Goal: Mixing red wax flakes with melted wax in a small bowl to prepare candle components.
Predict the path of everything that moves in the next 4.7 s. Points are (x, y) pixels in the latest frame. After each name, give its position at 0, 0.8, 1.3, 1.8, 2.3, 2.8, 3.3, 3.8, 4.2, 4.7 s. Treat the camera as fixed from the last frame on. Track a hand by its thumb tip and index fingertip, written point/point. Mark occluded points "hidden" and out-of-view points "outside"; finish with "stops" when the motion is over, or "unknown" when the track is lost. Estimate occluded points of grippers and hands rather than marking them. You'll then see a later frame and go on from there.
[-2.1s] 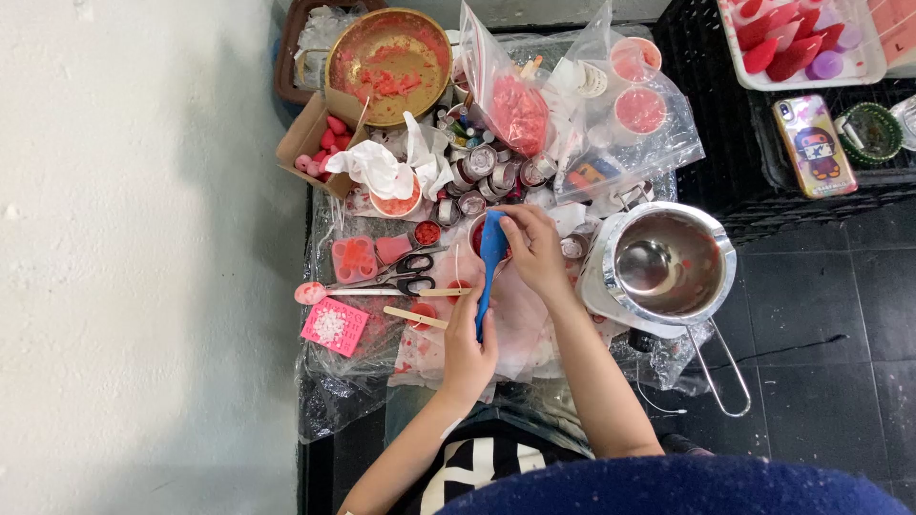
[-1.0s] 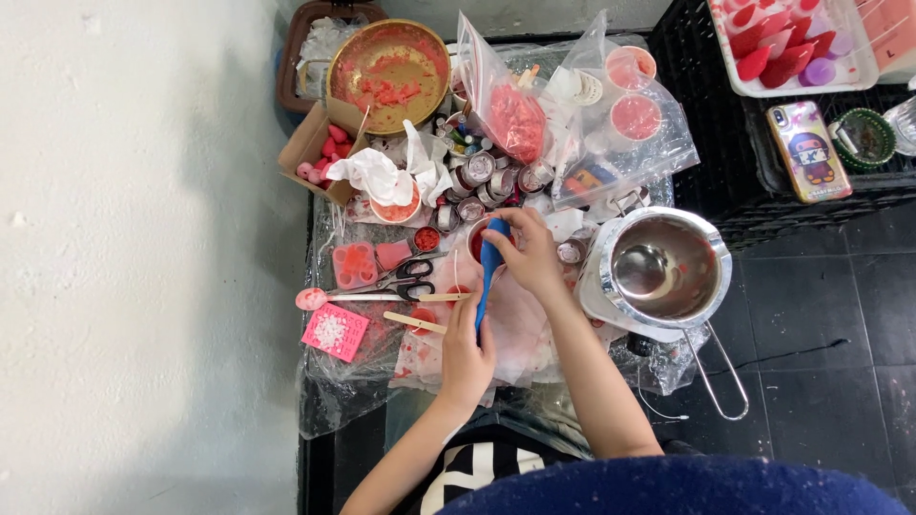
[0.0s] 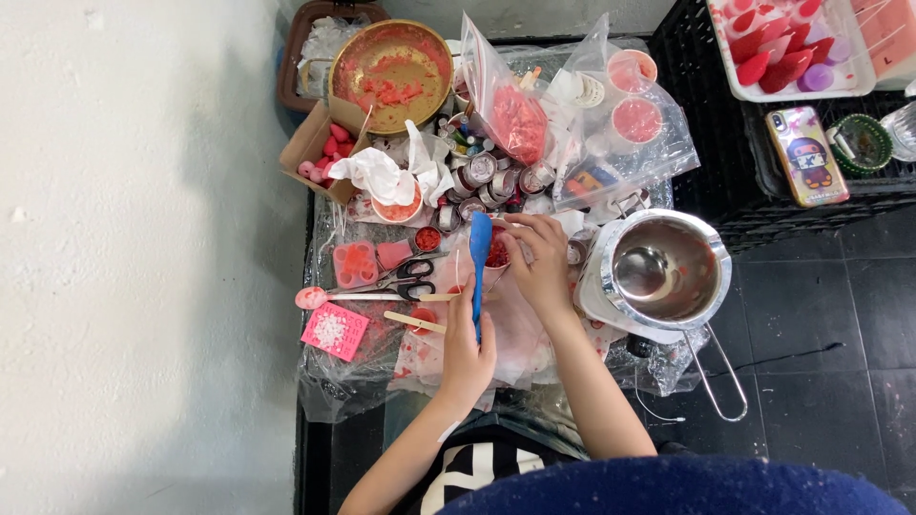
right hand: (504, 240)/(504, 236) (506, 244)/(500, 235) (493, 265)/(485, 244) (496, 259)/(484, 233) (512, 253)/(505, 220) (507, 257)/(493, 235) (508, 263)/(494, 241) (492, 263)/(478, 248) (498, 257)/(486, 230) (515, 240)/(512, 231)

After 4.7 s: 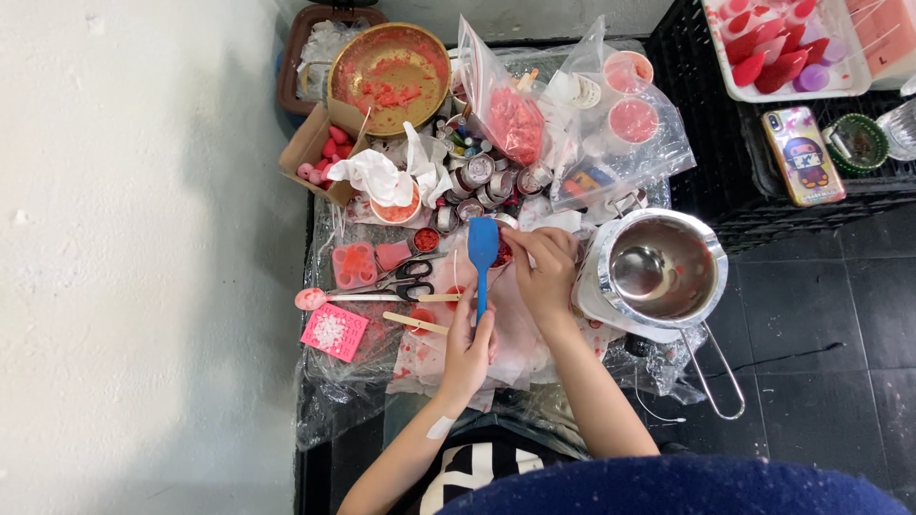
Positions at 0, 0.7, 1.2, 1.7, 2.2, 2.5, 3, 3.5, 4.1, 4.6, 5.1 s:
blue silicone spatula: (482, 279) (480, 291) (481, 286) (475, 283) (480, 282) (484, 289) (384, 381) (328, 355) (335, 338) (346, 337) (347, 337)
left hand: (491, 315)/(480, 279) (476, 306)/(494, 285) (478, 304)/(499, 290) (474, 298)/(493, 287) (479, 303)/(495, 291) (484, 323)/(499, 299) (370, 419)/(404, 390) (333, 378)/(341, 353) (344, 369)/(338, 339) (356, 367)/(344, 339) (358, 364)/(346, 338)
right hand: (510, 241)/(507, 232) (506, 236)/(505, 230) (488, 250)/(499, 215) (498, 239)/(503, 230) (501, 238)/(494, 226) (509, 233)/(506, 212) (523, 248)/(510, 232) (514, 262)/(517, 228) (514, 243)/(520, 233) (492, 238)/(488, 225) (489, 239)/(480, 232)

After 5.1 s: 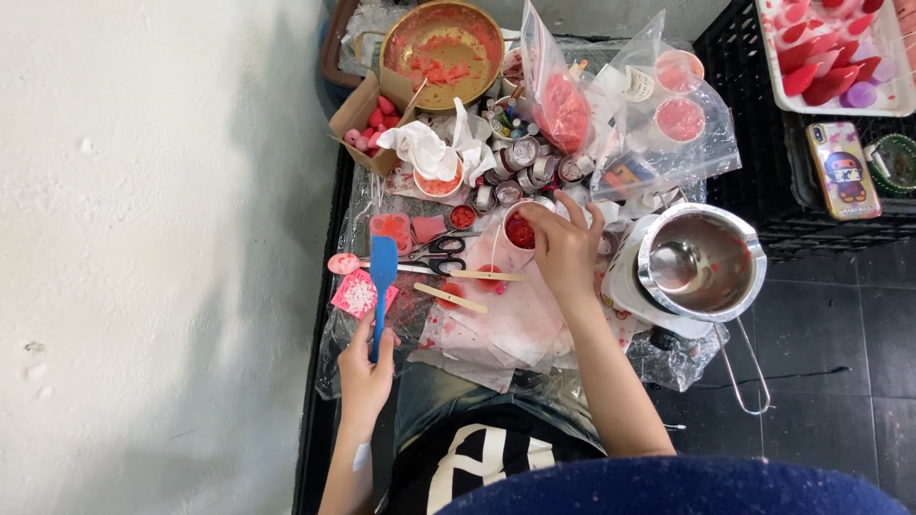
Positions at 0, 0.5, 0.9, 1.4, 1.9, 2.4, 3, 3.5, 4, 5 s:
blue silicone spatula: (381, 305) (386, 302) (408, 288) (417, 284) (387, 306) (379, 303) (377, 305) (352, 303) (526, 249) (720, 287)
small red candle mold with wooden wick stick: (451, 296) (451, 296) (451, 296) (440, 304) (412, 324) (407, 324) (410, 323) (411, 331) stops
left hand: (389, 332)/(379, 305) (393, 330)/(382, 305) (452, 318)/(407, 289) (450, 315)/(415, 298) (423, 337)/(384, 320) (416, 326)/(382, 314) (421, 332)/(382, 316) (368, 321)/(349, 294) (529, 288)/(532, 274) (684, 332)/(672, 233)
right hand: (533, 224)/(526, 215) (528, 227)/(529, 219) (523, 232)/(527, 221) (524, 232)/(529, 225) (519, 230)/(523, 224) (520, 228)/(524, 221) (522, 226)/(527, 220) (528, 226)/(531, 218) (541, 232)/(550, 227) (700, 330)/(703, 297)

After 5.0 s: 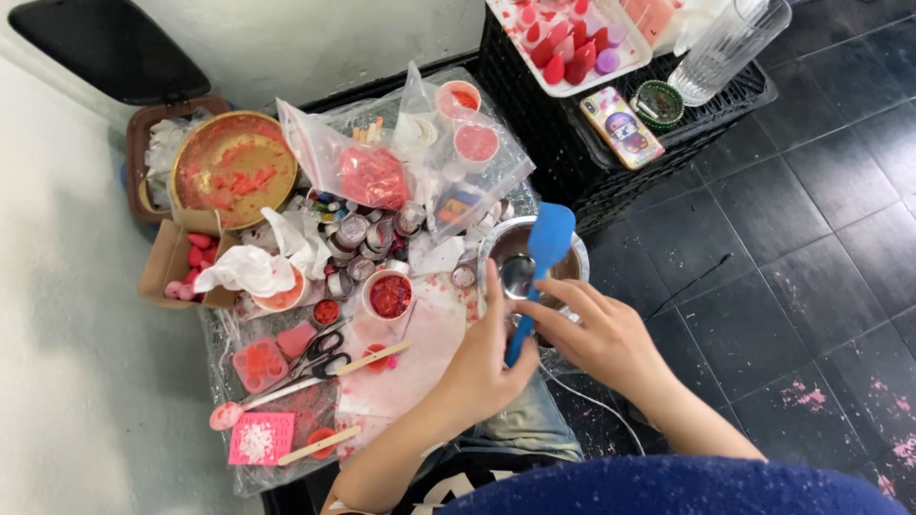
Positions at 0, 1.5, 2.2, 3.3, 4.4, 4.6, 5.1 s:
blue silicone spatula: (535, 286) (645, 276) (652, 271) (621, 278) (582, 262) (576, 264) (592, 278)
left hand: (527, 339)/(476, 256) (572, 247)/(571, 242) (540, 268)/(531, 263) (548, 317)/(527, 219) (544, 341)/(521, 214) (551, 335)/(517, 213) (560, 329)/(510, 215)
right hand: (540, 330)/(522, 304) (635, 273)/(637, 264) (640, 266)/(645, 257) (590, 283)/(598, 267) (573, 270)/(571, 262) (566, 269)/(569, 262) (569, 287)/(586, 272)

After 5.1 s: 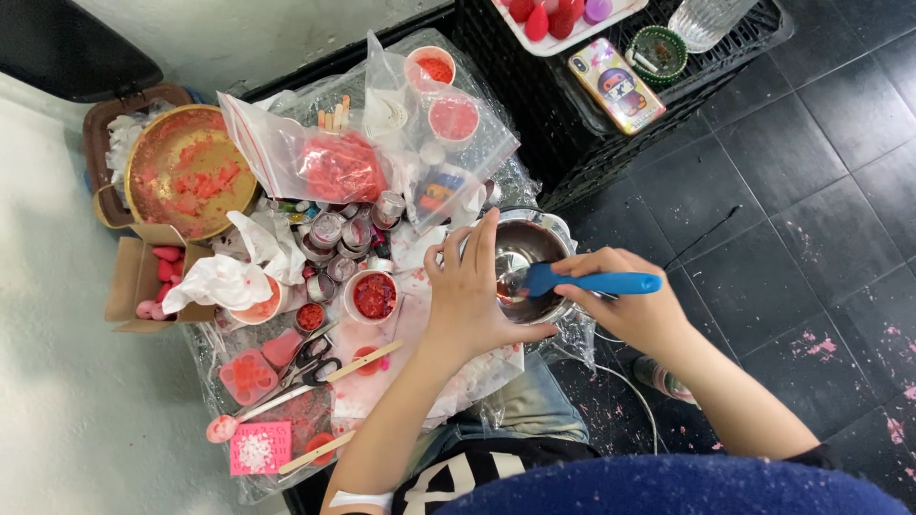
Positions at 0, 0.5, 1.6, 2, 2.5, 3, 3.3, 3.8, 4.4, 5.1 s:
blue silicone spatula: (584, 282) (589, 272) (569, 286) (559, 310) (541, 319) (580, 304) (589, 313) (576, 287) (427, 284) (371, 294)
steel melting pot with wire handle: (521, 272) (520, 277) (513, 275) (518, 272) (522, 272) (526, 276) (527, 275) (507, 286) (367, 288) (322, 300)
left hand: (552, 336)/(492, 217) (528, 355)/(467, 219) (527, 349)/(466, 230) (528, 347)/(467, 230) (526, 348)/(472, 226) (522, 346)/(481, 221) (525, 348)/(483, 221) (465, 279)/(444, 255) (323, 311)/(309, 296) (293, 324)/(277, 307)
right hand: (560, 292)/(578, 276) (569, 281)/(573, 266) (557, 292)/(557, 282) (545, 312)/(552, 307) (523, 325)/(529, 316) (567, 302)/(572, 299) (580, 308)/(573, 301) (570, 281)/(561, 277) (425, 302)/(421, 282) (365, 305)/(360, 294)

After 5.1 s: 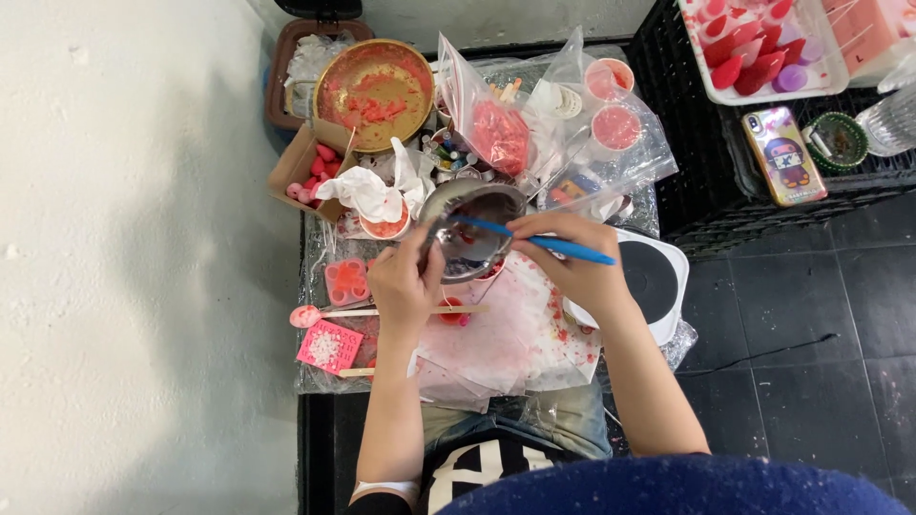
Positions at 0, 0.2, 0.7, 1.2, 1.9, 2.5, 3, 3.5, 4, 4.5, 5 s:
blue silicone spatula: (527, 237) (551, 231) (584, 221) (716, 265) (675, 304) (649, 324) (702, 310) (728, 291) (719, 286) (613, 210) (524, 223)
steel melting pot with wire handle: (474, 230) (476, 223) (512, 213) (616, 268) (621, 268) (621, 268) (624, 268) (639, 280) (631, 290) (506, 188) (479, 198)
left hand: (438, 242)/(437, 221) (433, 237)/(422, 221) (476, 243)/(457, 227) (569, 283)/(556, 261) (575, 279)/(562, 261) (577, 284)/(566, 267) (601, 308)/(581, 290) (575, 275)/(568, 275) (593, 263)/(563, 258) (467, 197)/(435, 207) (441, 214)/(419, 231)
right hand: (516, 246)/(519, 234) (541, 234)/(546, 226) (561, 216)/(563, 200) (689, 260)/(700, 249) (659, 298)/(672, 299) (641, 306)/(650, 316) (692, 291)/(694, 293) (709, 281)/(727, 273) (700, 279)/(714, 272) (600, 214)/(605, 202) (518, 230)/(516, 222)

